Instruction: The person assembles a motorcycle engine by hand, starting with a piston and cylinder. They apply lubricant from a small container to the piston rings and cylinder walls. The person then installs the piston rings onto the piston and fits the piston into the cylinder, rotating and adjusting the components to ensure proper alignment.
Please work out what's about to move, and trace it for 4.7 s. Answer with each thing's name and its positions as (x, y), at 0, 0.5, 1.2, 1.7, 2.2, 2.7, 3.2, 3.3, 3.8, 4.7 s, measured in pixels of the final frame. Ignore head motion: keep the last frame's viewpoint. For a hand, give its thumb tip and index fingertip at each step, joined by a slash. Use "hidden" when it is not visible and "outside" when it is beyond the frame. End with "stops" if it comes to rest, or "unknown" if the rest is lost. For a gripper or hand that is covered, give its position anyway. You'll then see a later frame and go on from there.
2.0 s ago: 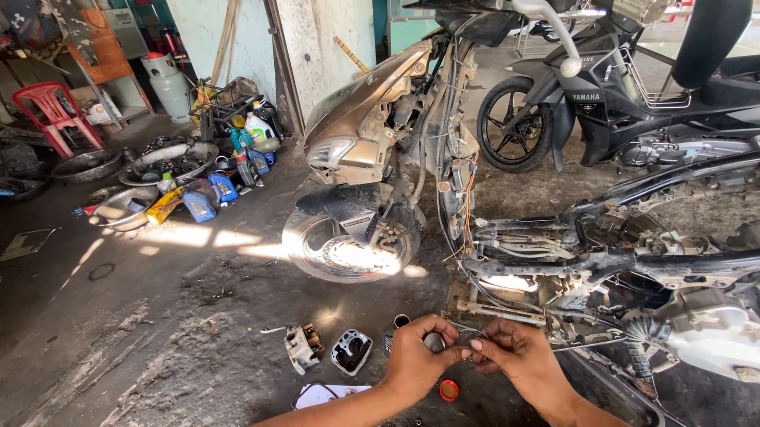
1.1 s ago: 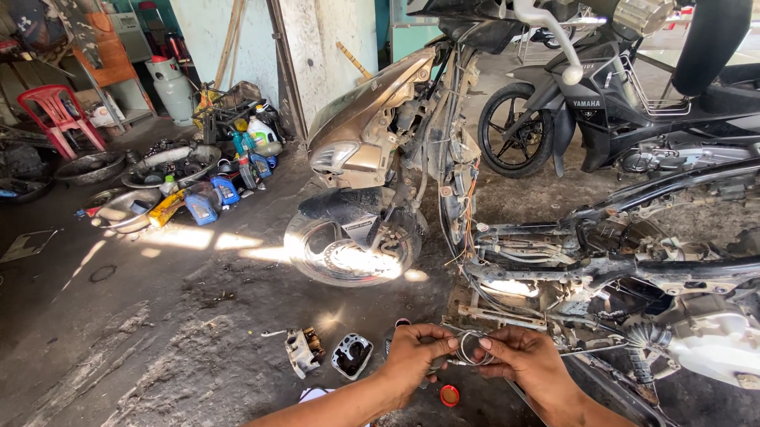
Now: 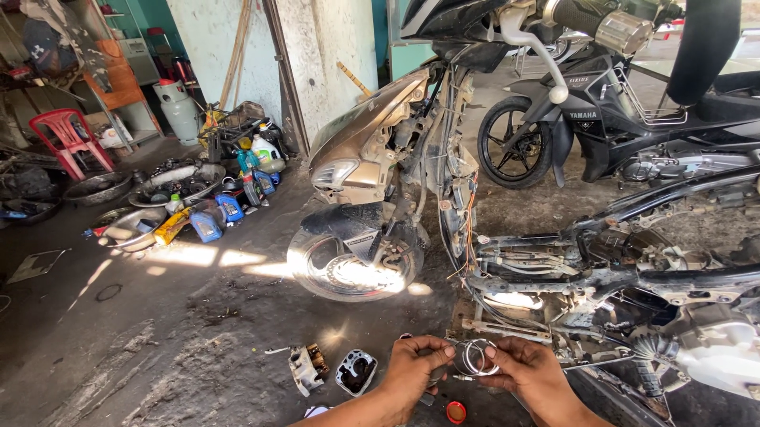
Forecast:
silver metal piston: (435, 376) (435, 377) (439, 377) (437, 375) (437, 372) (434, 370) (445, 378) (447, 375) (458, 345) (461, 340)
bunch of thin piston rings: (480, 357) (480, 357) (479, 361) (481, 361) (488, 356) (534, 381) (522, 374) (522, 370) (517, 375) (501, 391)
single thin piston ring: hidden hidden hidden (468, 359) (464, 348) (464, 345) (475, 345) (478, 345) (486, 339) (470, 337)
left hand: (453, 354)/(453, 354) (453, 356)/(454, 355) (458, 359)/(456, 358) (453, 354)/(454, 355) (448, 346)/(450, 349) (447, 340)/(448, 346) (454, 344)/(458, 354) (445, 355)/(458, 348) (450, 335)/(456, 331) (450, 333)/(456, 326)
right hand: (492, 352)/(484, 351) (493, 350)/(484, 352) (493, 353)/(494, 358) (492, 353)/(487, 355) (492, 359)/(488, 354) (501, 360)/(519, 356) (495, 348)/(490, 348) (500, 343)/(497, 344) (505, 343)/(506, 335) (483, 368)/(480, 357)

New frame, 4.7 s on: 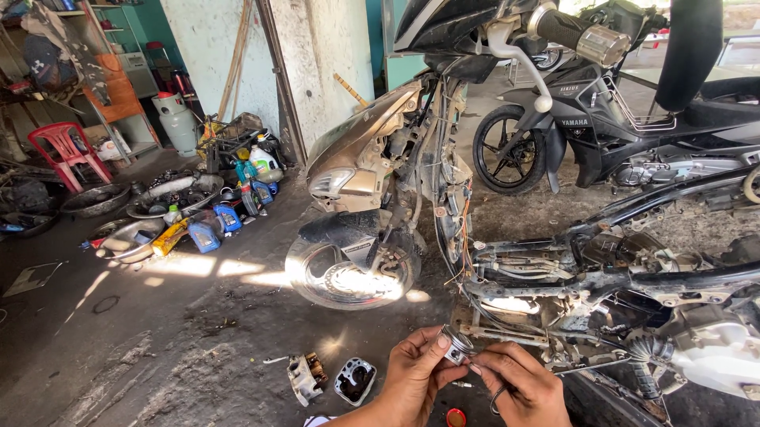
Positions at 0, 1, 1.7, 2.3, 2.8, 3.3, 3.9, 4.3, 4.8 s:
silver metal piston: (456, 348) (458, 351) (457, 352) (450, 353) (471, 351) (470, 349) (491, 371) (491, 380) (494, 380)
bunch of thin piston rings: (496, 397) (495, 396) (497, 397) (493, 402) (512, 397) (504, 389) (526, 407) (528, 406) (508, 394)
single thin piston ring: (464, 344) (464, 344) (460, 344) (458, 346) (476, 344) (470, 340) (490, 365) hidden hidden
left hand: (445, 340)/(451, 334) (445, 340)/(454, 332) (446, 346)/(464, 340) (462, 370)/(449, 332) (471, 379)/(464, 331) (469, 373)/(450, 350) (461, 378)/(462, 371) (455, 388)/(455, 377) unknown
right hand: (478, 375)/(474, 364) (476, 375)/(470, 365) (473, 377)/(476, 366) (466, 379)/(468, 355) (479, 368)/(468, 348) (477, 357)/(470, 359) (501, 380)/(502, 382) (512, 385)/(518, 393) (499, 385)/(503, 391)

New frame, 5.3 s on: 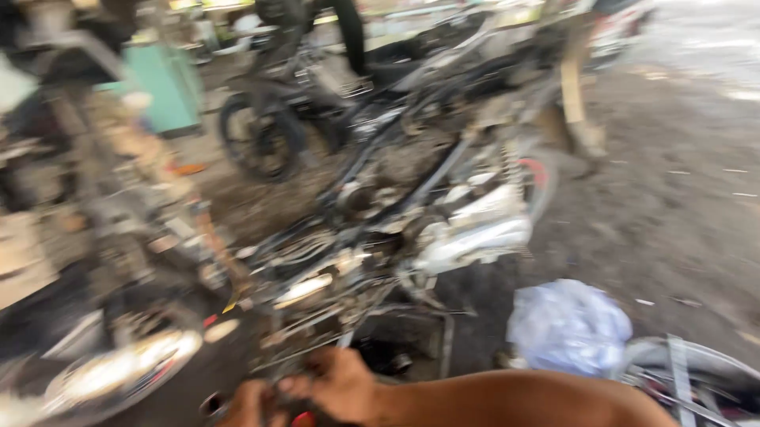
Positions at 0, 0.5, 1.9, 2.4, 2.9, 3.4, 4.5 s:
silver metal piston: (282, 395) (280, 398) (280, 411) (265, 408) (259, 406) (265, 403) outside
bunch of thin piston rings: (310, 405) (319, 417) outside outside outside outside (317, 410)
left hand: (278, 417)/(271, 392) outside/(256, 426) outside outside outside outside outside/(248, 417)
right hand: (290, 391)/(305, 390) (286, 406)/(287, 390) (292, 426)/(301, 395) (275, 422)/(290, 394) (267, 423)/(280, 397) (275, 421)/(286, 392) (283, 402)/(281, 426)

